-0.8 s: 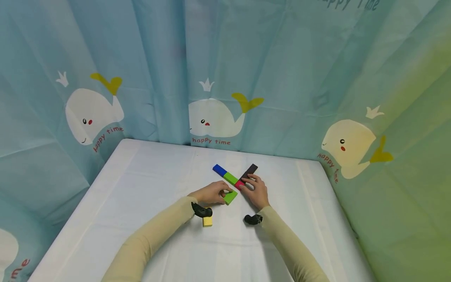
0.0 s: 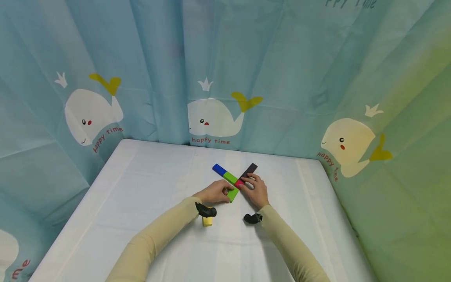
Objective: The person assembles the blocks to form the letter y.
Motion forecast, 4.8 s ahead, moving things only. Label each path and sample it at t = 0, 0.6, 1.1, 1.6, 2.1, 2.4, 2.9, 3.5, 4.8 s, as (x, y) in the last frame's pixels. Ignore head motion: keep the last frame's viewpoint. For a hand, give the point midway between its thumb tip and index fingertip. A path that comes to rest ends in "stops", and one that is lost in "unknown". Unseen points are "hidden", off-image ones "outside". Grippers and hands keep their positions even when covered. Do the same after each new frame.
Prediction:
left hand: (241, 195) (242, 194) (243, 193) (243, 193) (243, 193) (243, 193) (243, 192) (243, 193) (217, 217)

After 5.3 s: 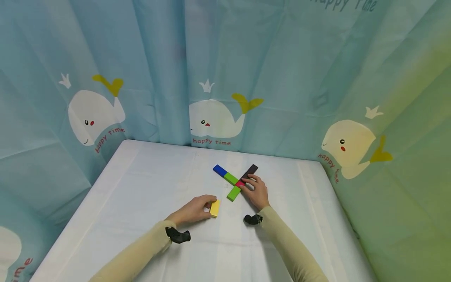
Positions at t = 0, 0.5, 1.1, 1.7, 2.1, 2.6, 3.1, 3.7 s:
yellow rectangular block: (215, 208) (222, 202) stops
left hand: (223, 208) (229, 204) (230, 203) (231, 203) stops

